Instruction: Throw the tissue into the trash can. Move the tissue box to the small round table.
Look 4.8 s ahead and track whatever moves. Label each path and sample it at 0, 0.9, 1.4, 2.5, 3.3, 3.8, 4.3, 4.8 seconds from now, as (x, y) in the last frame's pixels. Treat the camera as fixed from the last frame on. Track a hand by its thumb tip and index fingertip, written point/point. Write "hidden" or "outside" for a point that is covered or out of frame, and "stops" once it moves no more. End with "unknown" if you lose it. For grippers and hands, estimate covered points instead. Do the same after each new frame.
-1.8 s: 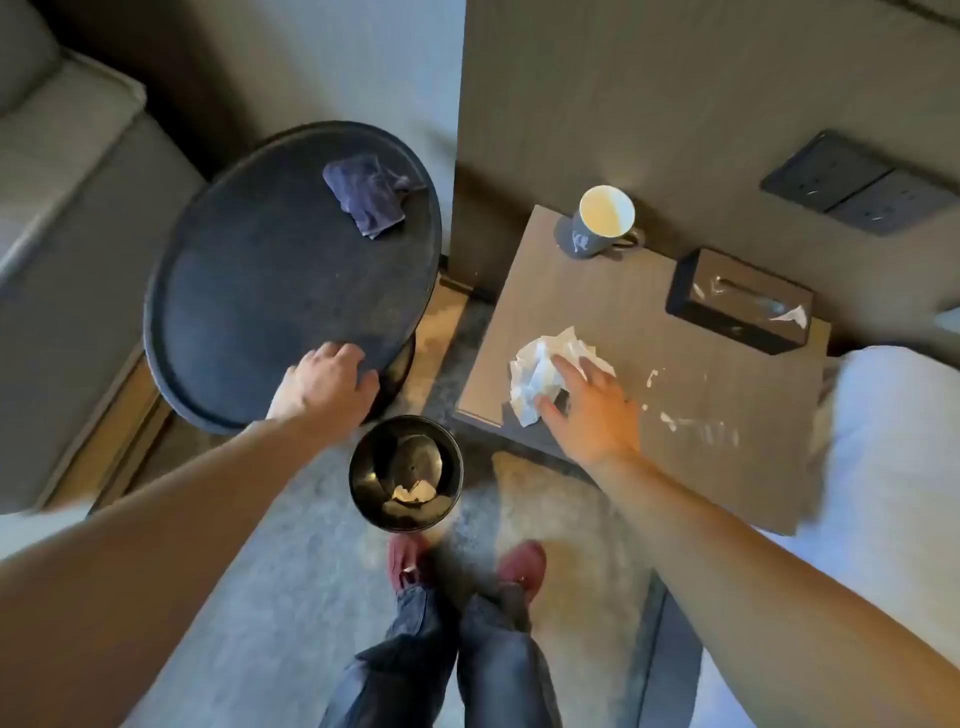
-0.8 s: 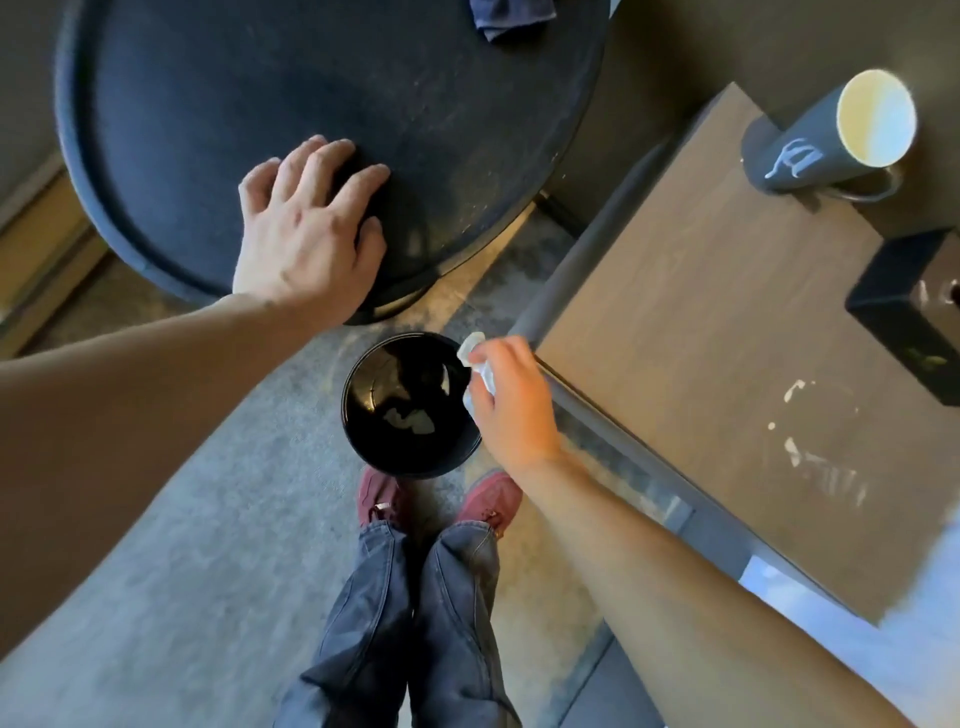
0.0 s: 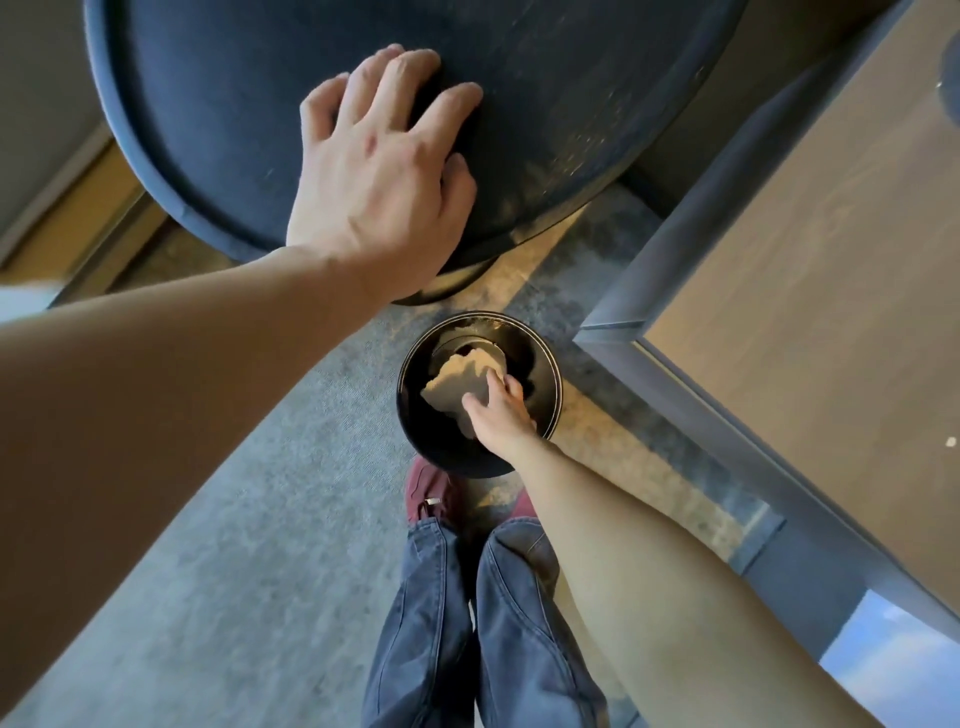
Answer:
left hand: (449, 149)/(458, 82) (739, 289)/(706, 231) outside outside (423, 50)/outside (232, 13)/outside (233, 22)/outside (487, 188)/(444, 137)
right hand: (468, 392)/(489, 368) outside outside outside (606, 88)/(722, 18) (410, 43)/outside (423, 37)/outside (810, 104)/(833, 58)

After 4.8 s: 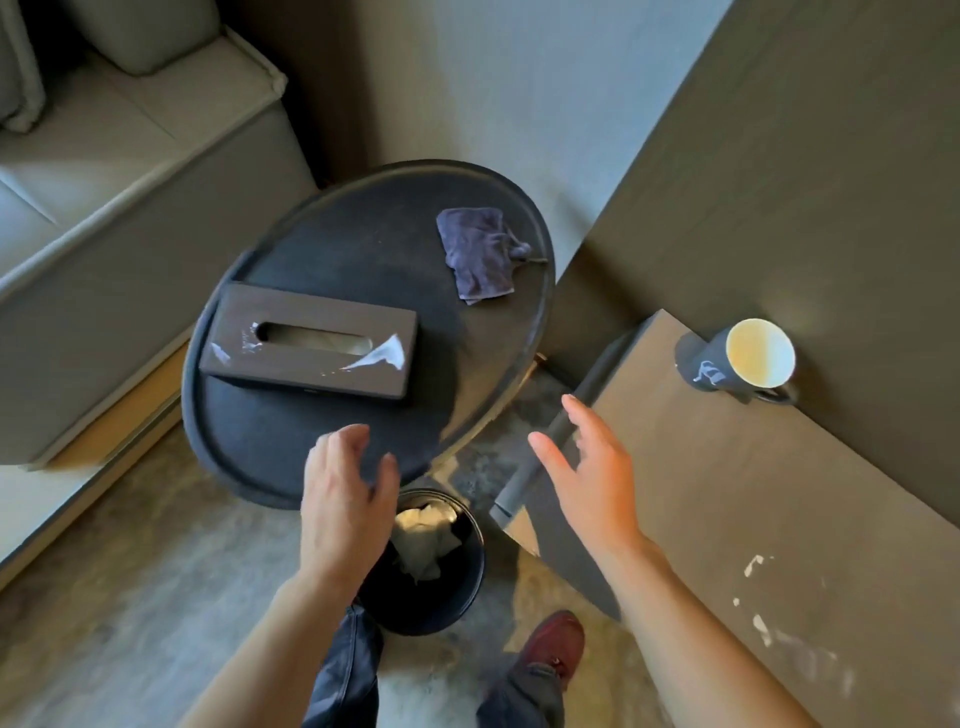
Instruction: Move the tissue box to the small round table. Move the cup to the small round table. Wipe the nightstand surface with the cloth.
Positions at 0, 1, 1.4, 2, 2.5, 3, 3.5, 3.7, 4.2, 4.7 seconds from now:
gray mug with white interior: (746, 357) (741, 355) (742, 355) (689, 328) (490, 241) (380, 220) (370, 227) stops
left hand: (385, 463)/(363, 437) (507, 395)/(481, 352) (506, 392)/(480, 350) (503, 396)/(483, 356) (377, 459)/(360, 438) (309, 424)/(249, 397) stops
right hand: (535, 433)/(562, 396) (783, 389)/(776, 390) (778, 390)/(771, 402) (731, 366)/(726, 385) (535, 271)/(530, 285) (416, 239)/(417, 245) (405, 246)/(408, 249) (399, 243)/(405, 246) (438, 246)/(449, 212) (457, 253)/(465, 222)

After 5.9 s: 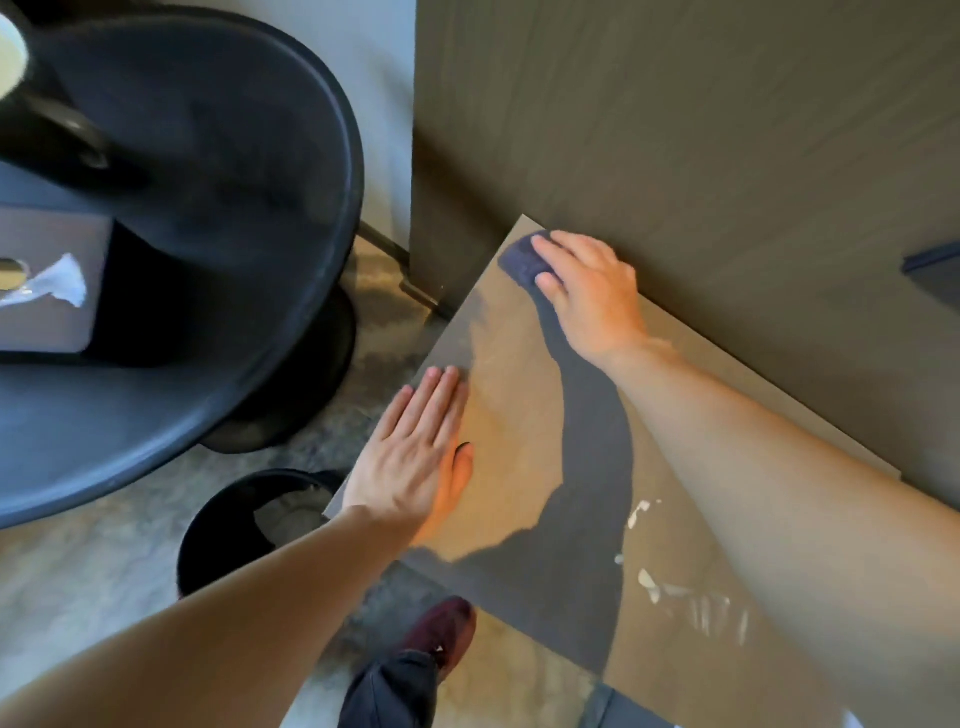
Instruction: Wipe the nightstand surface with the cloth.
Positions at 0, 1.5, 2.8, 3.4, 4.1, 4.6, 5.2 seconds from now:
dark purple cloth: (528, 260) (658, 377) (557, 613) (728, 480) (685, 515) (635, 619) (772, 628)
left hand: (465, 442)/(453, 382) (461, 442)/(450, 380) (578, 519)/(578, 460) (578, 529)/(573, 459) (578, 528)/(574, 461) (581, 530)/(579, 463) (629, 570)/(629, 499)
right hand: (545, 273)/(541, 241) (671, 392)/(664, 358) (549, 650)/(540, 603) (747, 498)/(738, 459) (674, 546)/(683, 498) (634, 653)/(629, 605) (791, 645)/(780, 599)

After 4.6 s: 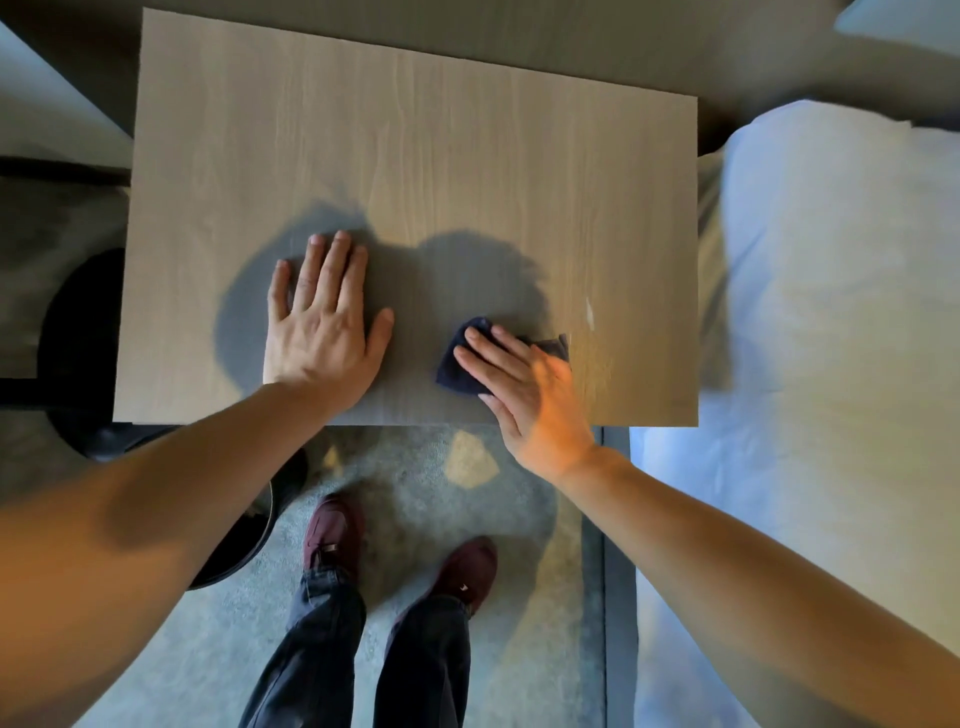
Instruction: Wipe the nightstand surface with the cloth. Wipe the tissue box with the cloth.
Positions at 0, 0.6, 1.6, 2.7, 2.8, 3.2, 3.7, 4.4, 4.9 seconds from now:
dark purple cloth: (475, 357) (581, 289) (571, 307) (589, 350) (580, 345) (483, 403) (199, 447) outside outside
left hand: (381, 306)/(348, 245) (450, 318)/(423, 256) (448, 319)/(424, 257) (358, 352)/(344, 292) (354, 355)/(335, 292) (345, 355)/(336, 291) outside/(39, 359) outside outside
right hand: (487, 385)/(465, 349) (600, 292)/(576, 258) (573, 339)/(567, 297) (604, 359)/(600, 331) (576, 364)/(584, 330) (485, 444)/(483, 395) (212, 429)/(187, 392) outside outside

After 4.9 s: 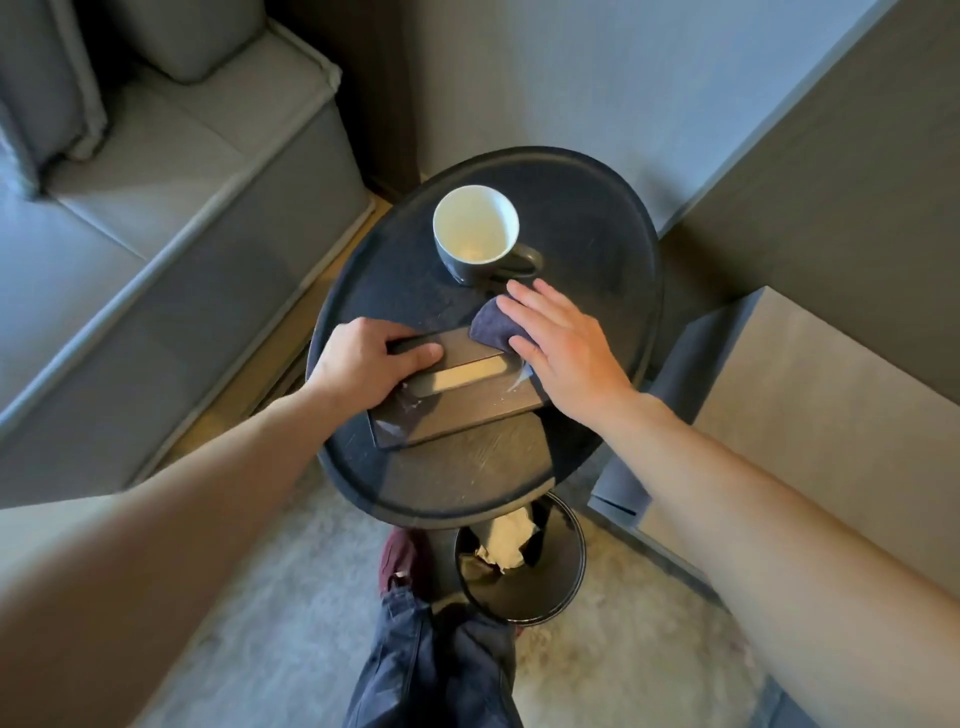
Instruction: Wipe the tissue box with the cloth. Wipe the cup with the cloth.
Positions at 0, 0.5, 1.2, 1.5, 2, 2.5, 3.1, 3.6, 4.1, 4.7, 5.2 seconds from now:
dark brown tissue box: (454, 381) (493, 403) (507, 396) (502, 399) (499, 397) (504, 392) (504, 396) (494, 396) (506, 392) stops
dark purple cloth: (498, 323) (521, 325) (502, 426) (549, 384) (533, 369) (468, 417) (429, 486) (551, 358) (448, 455) (515, 458) (505, 391)
left hand: (437, 344)/(427, 337) (468, 379)/(470, 355) (468, 376)/(469, 353) (466, 376)/(468, 353) (465, 374)/(480, 345) (466, 374)/(488, 336) (468, 373)/(487, 337) (467, 374)/(487, 335) (467, 370)/(487, 336) (445, 209)/(439, 207) (496, 200)/(508, 215)
right hand: (513, 340)/(501, 297) (535, 349)/(523, 309) (523, 458)/(507, 417) (570, 404)/(555, 365) (530, 406)/(540, 366) (459, 460)/(464, 414) (439, 535)/(415, 492) (557, 390)/(563, 352) (443, 499)/(444, 452) (526, 489)/(515, 442) (514, 419)/(523, 365)

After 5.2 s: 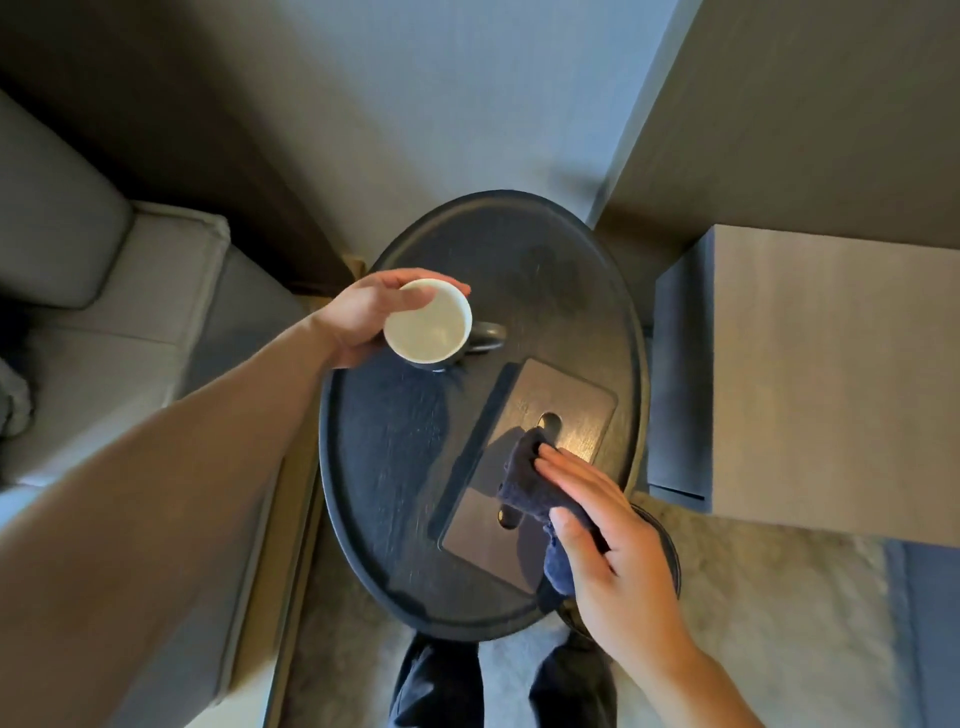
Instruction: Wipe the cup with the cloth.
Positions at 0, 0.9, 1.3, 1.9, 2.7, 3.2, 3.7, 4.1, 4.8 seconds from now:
gray mug with white interior: (429, 324) (427, 290) (426, 273) (427, 304) (387, 301) (319, 280) (364, 270) (449, 275) (689, 322)
dark purple cloth: (537, 488) (405, 269) (473, 247) (508, 327) (424, 262) (448, 305) (449, 346) (451, 395) (451, 395)
right hand: (558, 507)/(543, 459) (399, 294)/(398, 244) (473, 238)/(466, 245) (474, 266)/(459, 276) (418, 259)/(415, 250) (446, 295)/(456, 285) (403, 364)/(439, 322) (553, 223)/(531, 200) (756, 306)/(764, 318)

